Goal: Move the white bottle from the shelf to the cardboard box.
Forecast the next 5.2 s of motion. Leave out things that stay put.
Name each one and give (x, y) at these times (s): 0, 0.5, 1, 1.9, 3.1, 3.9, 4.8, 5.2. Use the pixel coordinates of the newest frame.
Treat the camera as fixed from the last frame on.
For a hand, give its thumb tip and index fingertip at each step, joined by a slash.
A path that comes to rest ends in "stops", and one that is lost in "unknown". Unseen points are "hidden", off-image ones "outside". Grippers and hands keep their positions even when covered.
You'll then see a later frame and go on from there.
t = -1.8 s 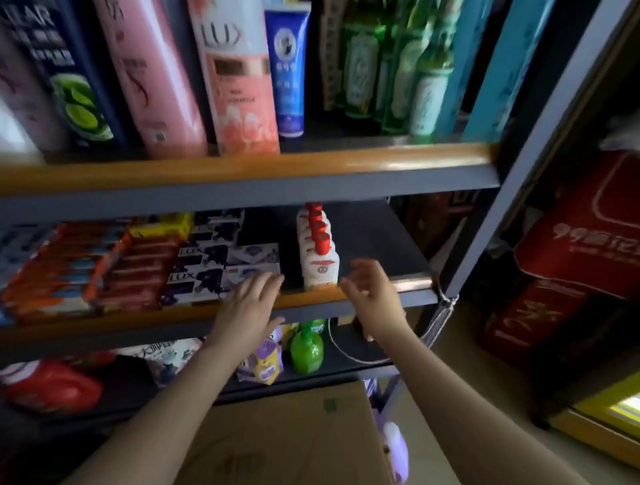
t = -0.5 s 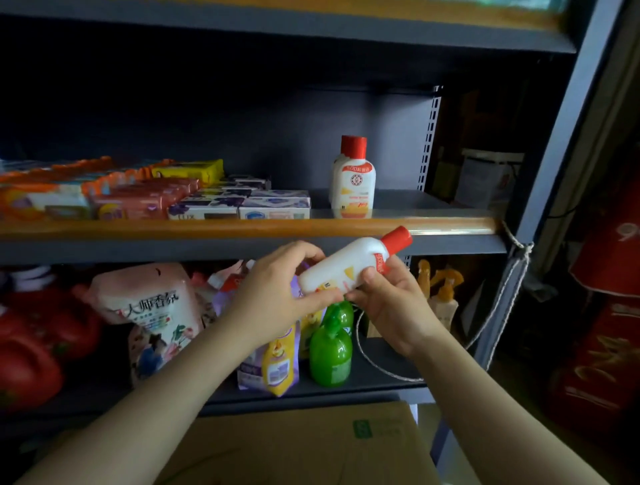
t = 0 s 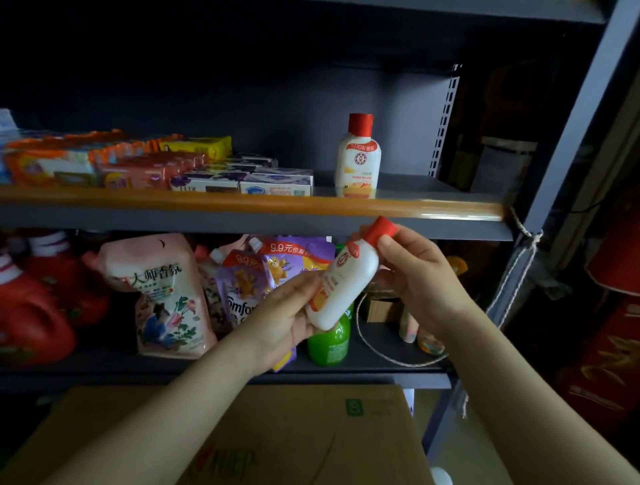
white bottle with red cap: (347, 278) (351, 325) (351, 347) (344, 385) (337, 388) stops
white bottle with red cap: (358, 164) (358, 164) (358, 164) (358, 164) (365, 151) (343, 254) (344, 351) (346, 402)
left hand: (319, 282)/(337, 276) (330, 328)/(346, 325) (336, 341)/(366, 352) (350, 400)/(343, 361) (325, 209)/(314, 163) (336, 258)/(351, 246) (353, 360)/(347, 350) (315, 340)/(324, 339)
right hand: (377, 241)/(357, 233) (336, 276)/(357, 279) (355, 301)/(359, 316) (359, 335)/(363, 327) (366, 154)/(369, 140) (355, 211)/(346, 209) (339, 300)/(333, 306) (347, 388)/(341, 368)

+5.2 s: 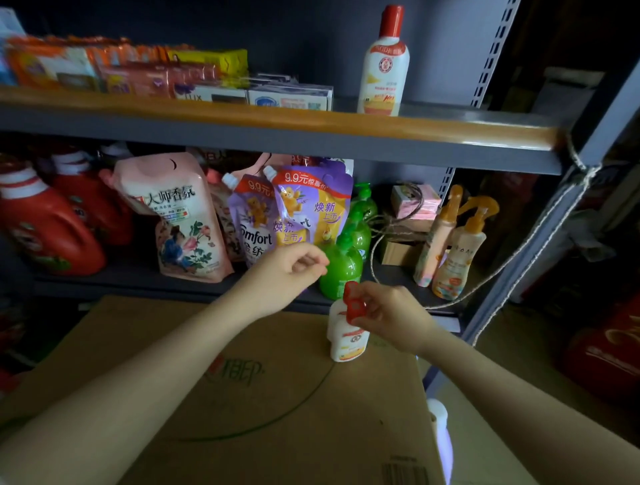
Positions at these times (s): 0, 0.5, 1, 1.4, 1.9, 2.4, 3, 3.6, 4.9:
white bottle with red cap: (384, 72) (384, 72) (381, 79) (379, 57) (345, 121) (341, 170) (361, 226) (363, 325) (352, 356)
left hand: (322, 267)/(330, 267) (320, 166)/(315, 99) (319, 155)/(324, 87) (321, 151)/(323, 82) (341, 117)/(340, 93) (344, 212)/(336, 142) (350, 218)/(352, 204) (340, 300)/(352, 283) (321, 164)/(322, 87)
right hand: (352, 317)/(347, 298) (382, 159)/(383, 141) (383, 59)/(401, 40) (376, 53)/(381, 45) (365, 88)/(350, 87) (346, 151)/(343, 117) (351, 168)/(358, 183) (357, 303)/(354, 278) (414, 66)/(411, 68)

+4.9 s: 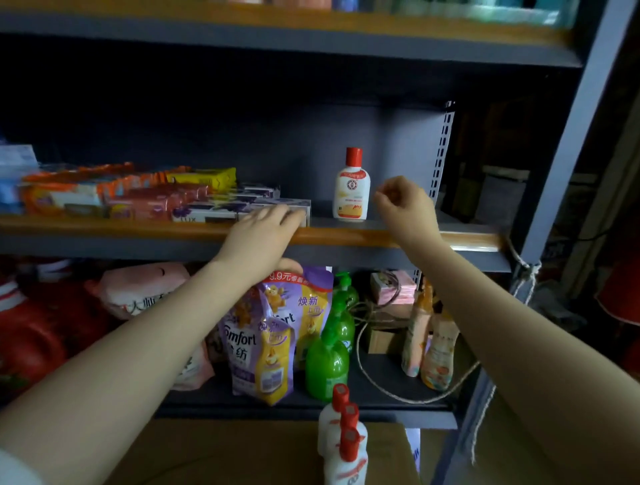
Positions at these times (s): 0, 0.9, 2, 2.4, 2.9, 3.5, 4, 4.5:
white bottle with red cap: (351, 190) (351, 178) (343, 297) (338, 328) (363, 411) (390, 456) outside outside
left hand: (303, 269)/(301, 206) (310, 264)/(303, 204) (348, 305)/(345, 275) (324, 315)/(351, 314) (324, 364)/(336, 358) (342, 472)/(338, 437) (310, 443)/(321, 425) (312, 271)/(300, 214)
right hand: (376, 192)/(374, 192) (345, 180)/(349, 168) (321, 258)/(346, 256) (351, 280)/(338, 276) (359, 374)/(375, 358) (379, 424)/(393, 395) (338, 483)/(355, 436) (368, 257)/(371, 255)

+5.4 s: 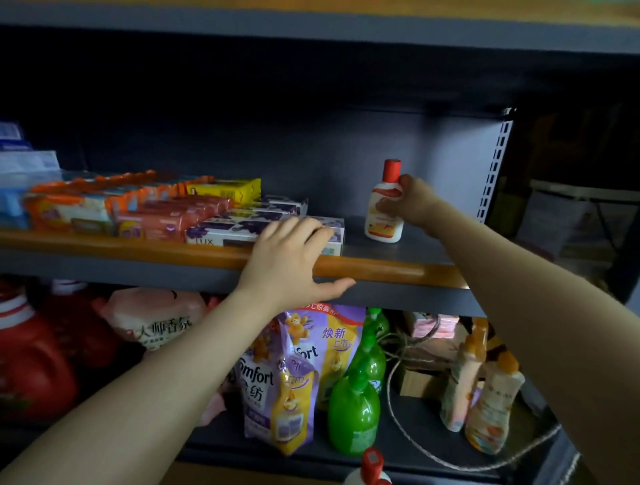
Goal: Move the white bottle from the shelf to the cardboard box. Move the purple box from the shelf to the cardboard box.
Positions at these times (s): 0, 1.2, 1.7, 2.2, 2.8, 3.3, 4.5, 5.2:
white bottle with red cap: (386, 207) (402, 369) (395, 448) outside outside outside stops
purple and white Safeguard soap box: (300, 241) (300, 241) (300, 241) (300, 241) (300, 241) (300, 241) (317, 239) (295, 265)
left hand: (350, 274)/(324, 236) (414, 411)/(393, 329) (382, 420)/(402, 443) outside outside (295, 358)/(301, 301) (265, 298)/(249, 236) (282, 270)/(265, 218)
right hand: (377, 204)/(387, 188) (392, 341)/(395, 313) (406, 354)/(410, 379) (402, 436)/(384, 430) outside (366, 352)/(363, 339) (325, 252)/(338, 227) (328, 297)/(323, 258)

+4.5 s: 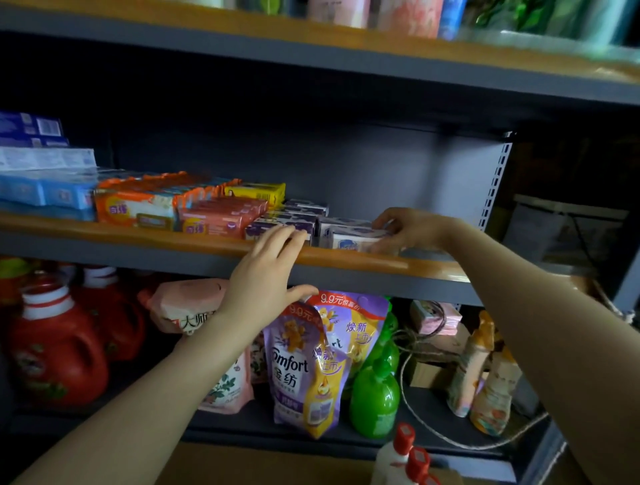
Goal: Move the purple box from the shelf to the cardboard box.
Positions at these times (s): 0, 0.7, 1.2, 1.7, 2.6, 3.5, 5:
purple and white Safeguard soap box: (360, 240) (379, 255) (371, 308) (387, 313) (335, 400) (342, 484) (342, 484)
purple and white Safeguard soap box: (345, 224) (345, 224) (345, 224) (345, 224) (345, 224) (345, 224) (383, 259)
left hand: (314, 290)/(300, 235) (376, 260)/(352, 219) (333, 302)/(352, 306) (359, 333)/(354, 287) (309, 397)/(306, 380) (320, 363)/(316, 341) (399, 242)/(361, 215)
right hand: (368, 251)/(370, 230) (400, 284)/(376, 255) (385, 335)/(414, 238) (405, 343)/(410, 305) (360, 406)/(378, 410) (384, 331)/(379, 331) (405, 286)/(380, 248)

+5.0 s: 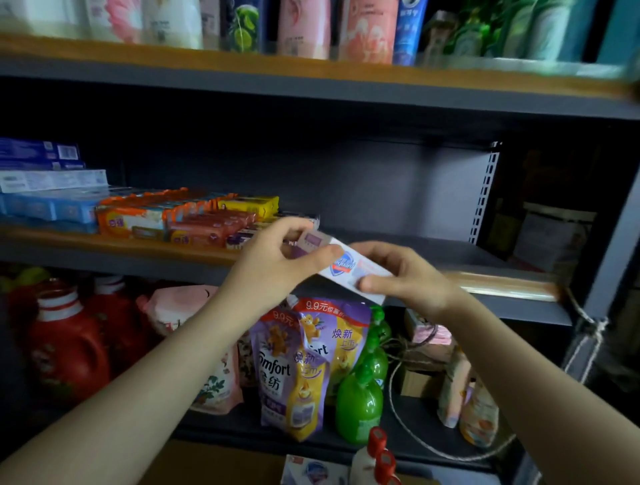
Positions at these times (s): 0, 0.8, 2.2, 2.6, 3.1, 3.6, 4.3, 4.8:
purple and white Safeguard soap box: (343, 265) (318, 319) outside outside outside stops
purple and white Lux soap box: (245, 239) (245, 239) (245, 239) (245, 239) (245, 239) (245, 239) (302, 243) (310, 215)
left hand: (340, 248)/(319, 225) (297, 328)/(290, 280) outside outside (276, 460)/(266, 402) (233, 287)/(228, 233) (262, 282)/(255, 234) (260, 282)/(254, 233)
right hand: (355, 289)/(342, 255) (356, 357)/(353, 282) (346, 415)/(344, 419) (343, 429)/(341, 426) (330, 398)/(328, 396) (279, 243)/(275, 224) (310, 240)/(307, 238) (317, 217)/(322, 198)

